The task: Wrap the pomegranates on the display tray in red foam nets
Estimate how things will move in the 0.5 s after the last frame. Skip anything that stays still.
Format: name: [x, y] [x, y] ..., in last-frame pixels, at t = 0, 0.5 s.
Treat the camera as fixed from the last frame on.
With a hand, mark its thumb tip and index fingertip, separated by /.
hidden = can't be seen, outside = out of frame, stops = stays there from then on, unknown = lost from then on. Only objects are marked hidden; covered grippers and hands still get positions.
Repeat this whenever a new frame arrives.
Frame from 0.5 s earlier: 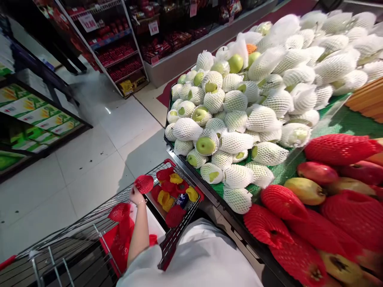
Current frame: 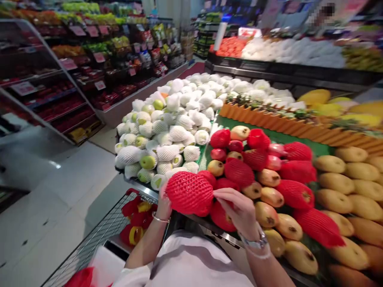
red foam net: [189, 193] [240, 205]
right hand: [221, 197]/[214, 196] [251, 213]/[243, 200]

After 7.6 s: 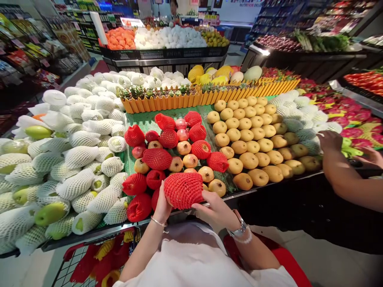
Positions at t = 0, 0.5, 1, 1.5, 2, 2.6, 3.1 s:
red foam net: [183, 190] [182, 199] [183, 196] [176, 195] [186, 195] [192, 185] [209, 171]
yellowish pomegranate: [182, 191] [182, 200] [181, 197] [176, 196] [185, 195] [192, 185] [208, 171]
left hand: [165, 178]/[175, 176] [170, 189]/[178, 191] [163, 188]/[170, 187] [155, 187]/[170, 184] [166, 187]/[176, 185] [178, 181]/[174, 170] [191, 182]/[192, 178]
right hand: [191, 204]/[196, 206] [186, 207]/[192, 215] [194, 195]/[188, 198] [184, 197]/[174, 192] [192, 206]/[184, 182] [208, 201]/[202, 175] [224, 178]/[206, 168]

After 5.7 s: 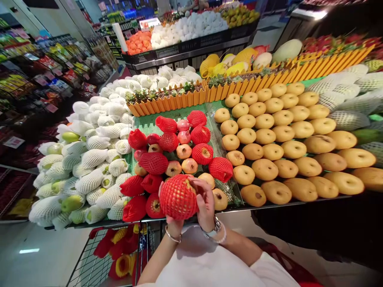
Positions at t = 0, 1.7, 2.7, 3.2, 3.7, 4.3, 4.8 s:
red foam net: [178, 198] [150, 124] [151, 128] stops
yellowish pomegranate: [178, 198] [150, 124] [150, 128] stops
red foam net: hidden hidden hidden [129, 271] [124, 261] [110, 237] [175, 234]
right hand: [198, 198]/[194, 185] [247, 191]/[246, 188] [218, 194]/[215, 190] [172, 227]/[170, 223] [165, 242]/[164, 238] [167, 227]/[154, 225] [177, 230]/[174, 214]

